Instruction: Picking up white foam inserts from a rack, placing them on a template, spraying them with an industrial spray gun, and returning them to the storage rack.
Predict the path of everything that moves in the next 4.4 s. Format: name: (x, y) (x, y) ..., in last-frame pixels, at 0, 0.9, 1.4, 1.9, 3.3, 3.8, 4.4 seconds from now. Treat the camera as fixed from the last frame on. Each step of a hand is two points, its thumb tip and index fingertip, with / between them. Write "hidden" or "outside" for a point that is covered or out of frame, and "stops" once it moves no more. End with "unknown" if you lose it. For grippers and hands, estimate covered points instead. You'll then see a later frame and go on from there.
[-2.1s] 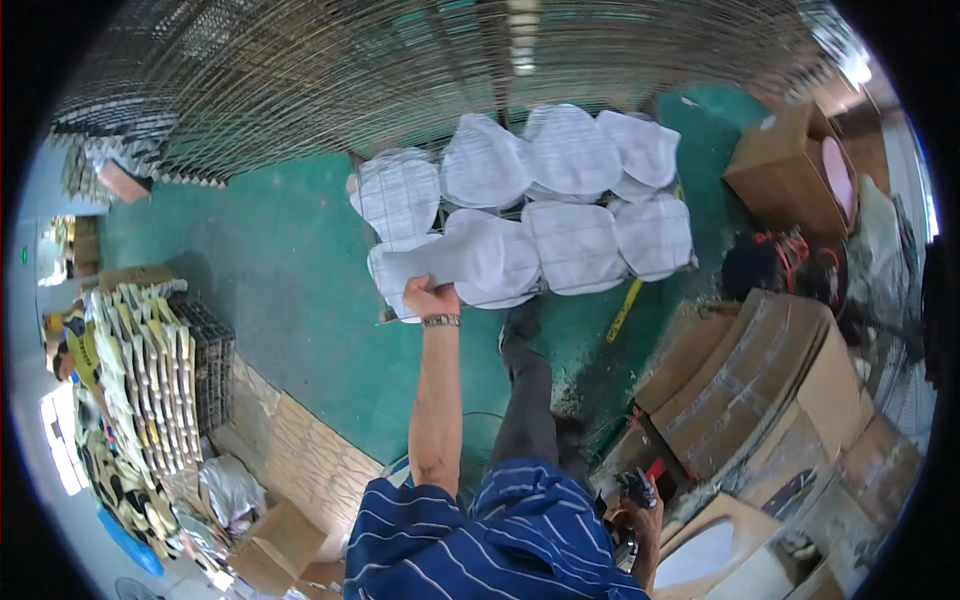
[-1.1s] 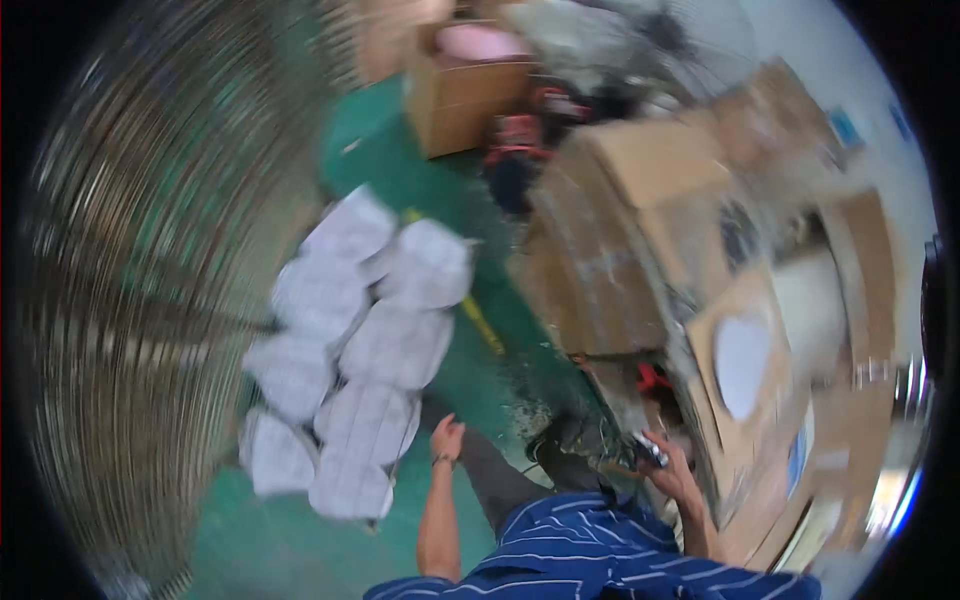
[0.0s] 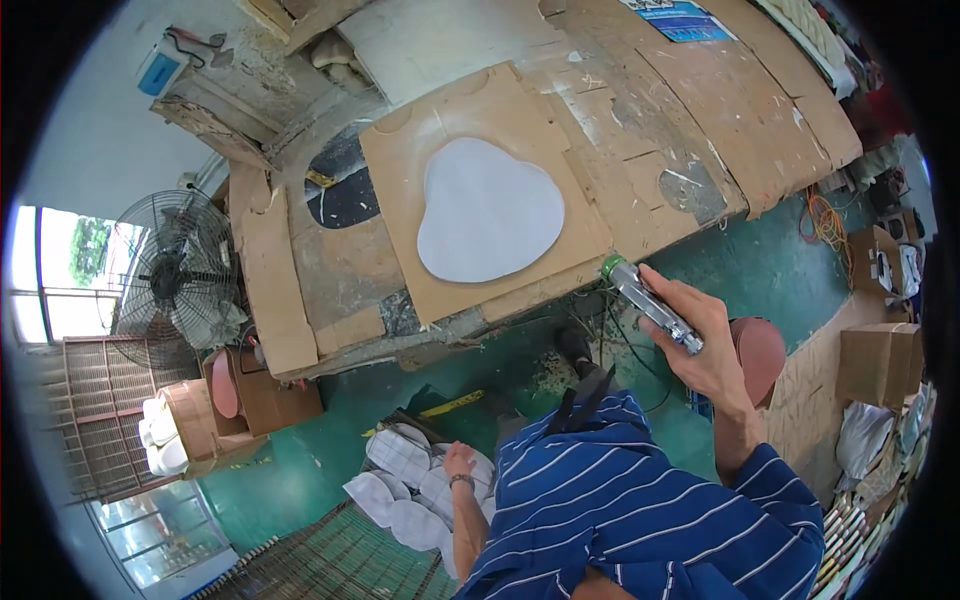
metal spray gun: (653, 304) (608, 332) (650, 315) (632, 327) (662, 397) (702, 378) (554, 251)
white foam insert: (486, 213) (486, 213) (486, 213) (486, 213) (486, 213) (491, 211) (468, 147)
left hand: (464, 446)/(459, 440) (469, 441)/(468, 435) (478, 442)/(478, 435) (472, 428)/(470, 423) (437, 276)/(426, 268) (439, 269)/(431, 264) (438, 174)/(436, 162)
right hand: (649, 333)/(646, 273) (613, 355)/(602, 300) (646, 335)/(646, 277) (632, 351)/(627, 291) (672, 417)/(657, 348) (691, 395)/(700, 340) (564, 271)/(555, 232)

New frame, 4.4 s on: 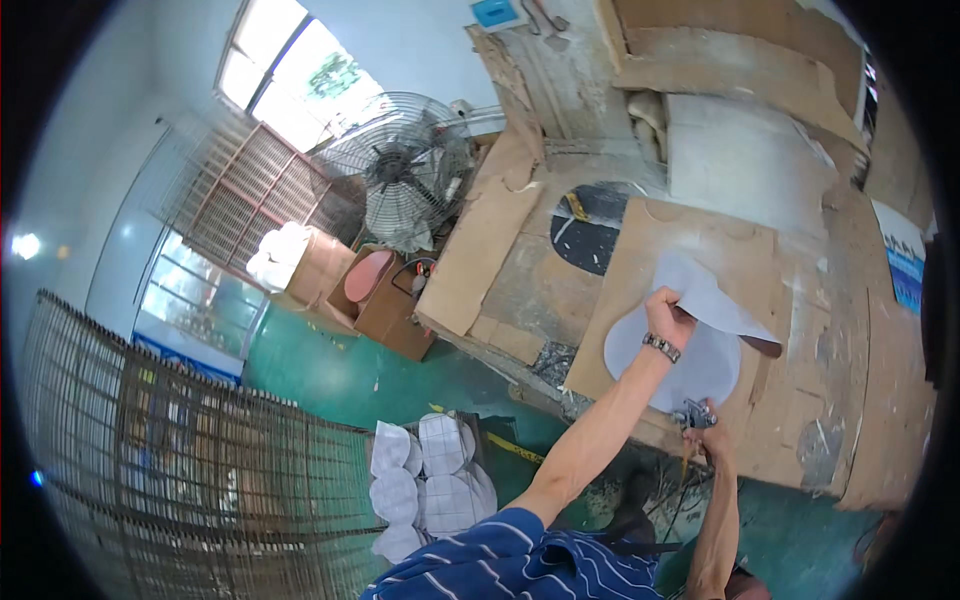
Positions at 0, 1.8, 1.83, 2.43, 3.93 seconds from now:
metal spray gun: (696, 415) (538, 467) (536, 468) (611, 498) (688, 577)
white foam insert: (711, 301) outside outside (439, 592) hidden
left hand: (672, 294)/(677, 282) (493, 593)/outside (493, 589)/outside (492, 517)/(485, 514) (520, 489)/(521, 482)
right hand: (689, 437)/(709, 402) (540, 481)/(541, 460) (538, 482)/(538, 461) (603, 514)/(614, 481) (678, 589)/(711, 545)

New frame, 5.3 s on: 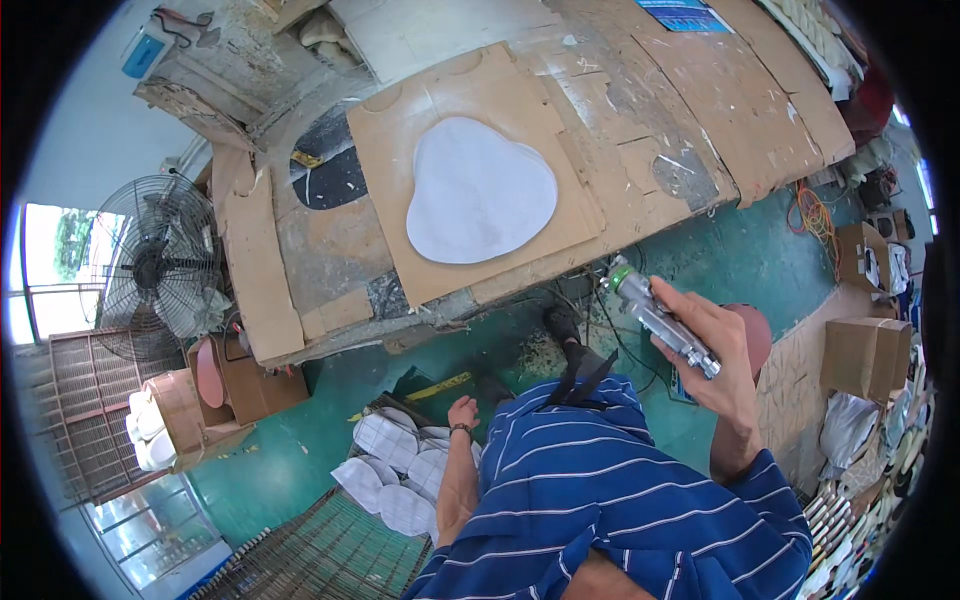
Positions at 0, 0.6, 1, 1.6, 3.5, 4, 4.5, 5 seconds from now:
metal spray gun: (662, 319) (666, 334) (702, 361) (701, 372) (534, 343) (483, 415) (503, 408) (602, 368)
white foam insert: (478, 192) (478, 192) (478, 192) (478, 192) (430, 495) (477, 508) (495, 504) (495, 504)
left hand: (473, 401)/(469, 396) (445, 314)/(439, 306) (424, 258)/(418, 246) (430, 254)/(415, 246) (433, 516)/(417, 512) (498, 525)/(492, 525) (529, 456)/(536, 455) (487, 453)/(484, 452)
right hand: (681, 357)/(656, 284) (681, 367)/(656, 298) (711, 394)/(702, 322) (703, 394)/(701, 338) (547, 351)/(512, 327) (492, 424)/(473, 404) (510, 413)/(486, 397) (602, 385)/(582, 348)

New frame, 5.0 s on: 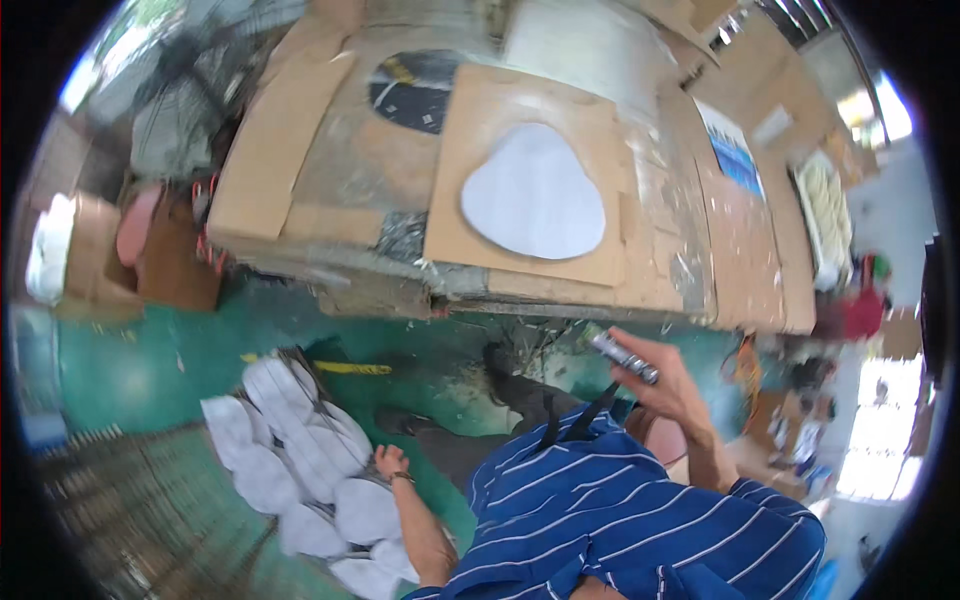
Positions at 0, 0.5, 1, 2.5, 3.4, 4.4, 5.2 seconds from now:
metal spray gun: (622, 355) (704, 371) (696, 375) (707, 360) (725, 364) (712, 342) (638, 302)
white foam insert: (533, 195) (533, 195) (533, 195) (533, 195) (533, 195) (541, 188) (619, 81)
left hand: (384, 445)/(380, 443) (381, 428)/(385, 433) (369, 392)/(364, 385) (393, 375)/(390, 369) (457, 224)/(448, 210) (462, 214)/(452, 207) (525, 65)/(522, 39)
right hand: (616, 372)/(611, 331) (701, 388)/(710, 335) (699, 398)/(705, 338) (703, 375)/(713, 324) (717, 391)/(734, 336) (719, 370)/(714, 315) (638, 324)/(640, 285)

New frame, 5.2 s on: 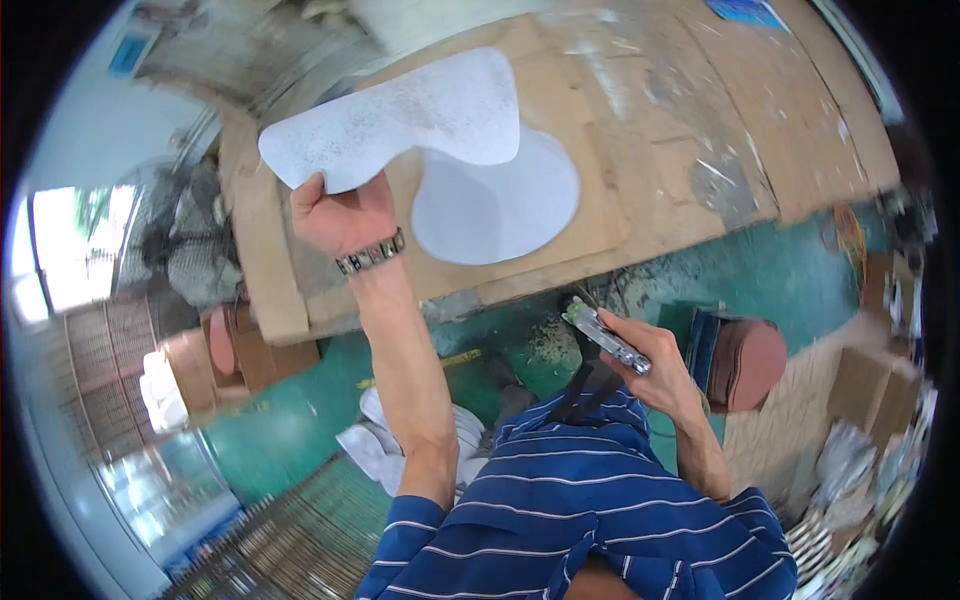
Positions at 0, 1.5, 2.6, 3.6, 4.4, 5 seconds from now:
metal spray gun: (606, 336) (483, 401) (598, 401) (665, 406) (617, 378) (641, 395)
white foam insert: (398, 120) (441, 454) (427, 452) stops
left hand: (314, 184)/(309, 129) (481, 435)/(482, 434) (469, 417)/(464, 410) (460, 400)/(458, 391) (461, 391)/(460, 383) (460, 383)/(459, 376)
right hand: (611, 362)/(605, 314) (486, 415)/(488, 396) (592, 421)/(587, 375) (654, 430)/(669, 383) (616, 397)/(613, 342) (630, 410)/(644, 357)

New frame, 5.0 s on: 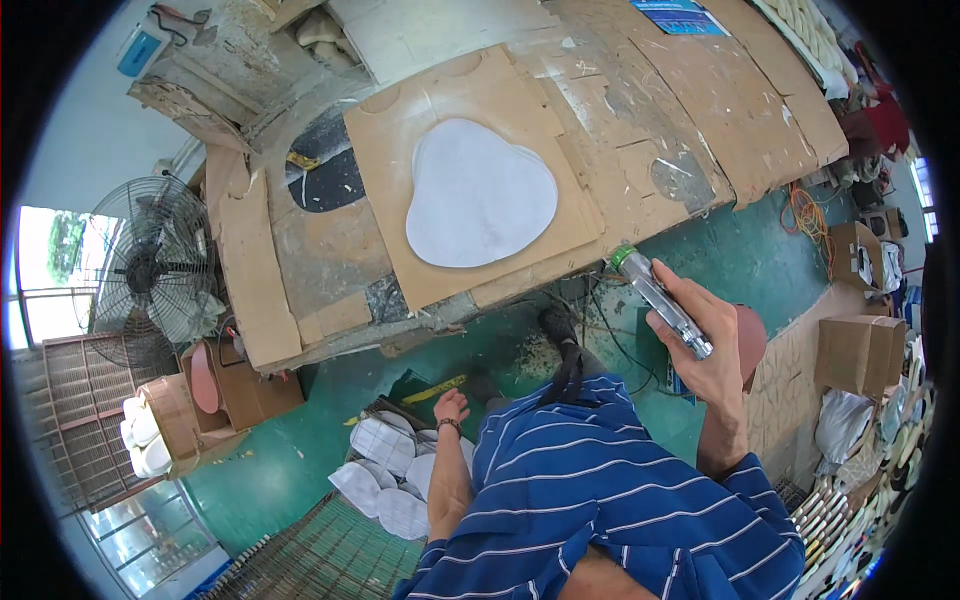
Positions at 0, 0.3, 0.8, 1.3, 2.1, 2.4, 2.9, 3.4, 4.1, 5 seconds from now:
metal spray gun: (662, 301) (667, 327) (666, 328) (662, 365) (696, 362) (607, 301) (545, 242) (523, 343) (482, 379) (472, 366)
white foam insert: (478, 195) (478, 195) (478, 195) (478, 195) (476, 194) (479, 162) (356, 258) (375, 460) (377, 442) (348, 498)
left hand: (458, 396)/(456, 389) (461, 392)/(459, 385) (461, 385)/(459, 377) (427, 279)/(421, 273) (431, 248)/(414, 240) (439, 186)/(438, 170) (335, 307)/(311, 284) (371, 473)/(358, 467) (399, 475)/(400, 469) (379, 567)/(374, 566)
right hand: (655, 322)/(657, 265) (665, 349)/(660, 291) (659, 349)/(658, 297) (658, 378)/(661, 323) (687, 385)/(695, 330) (609, 326)/(607, 273) (555, 259)/(540, 226) (536, 352)/(507, 329) (485, 392)/(482, 371) (480, 372)/(475, 365)

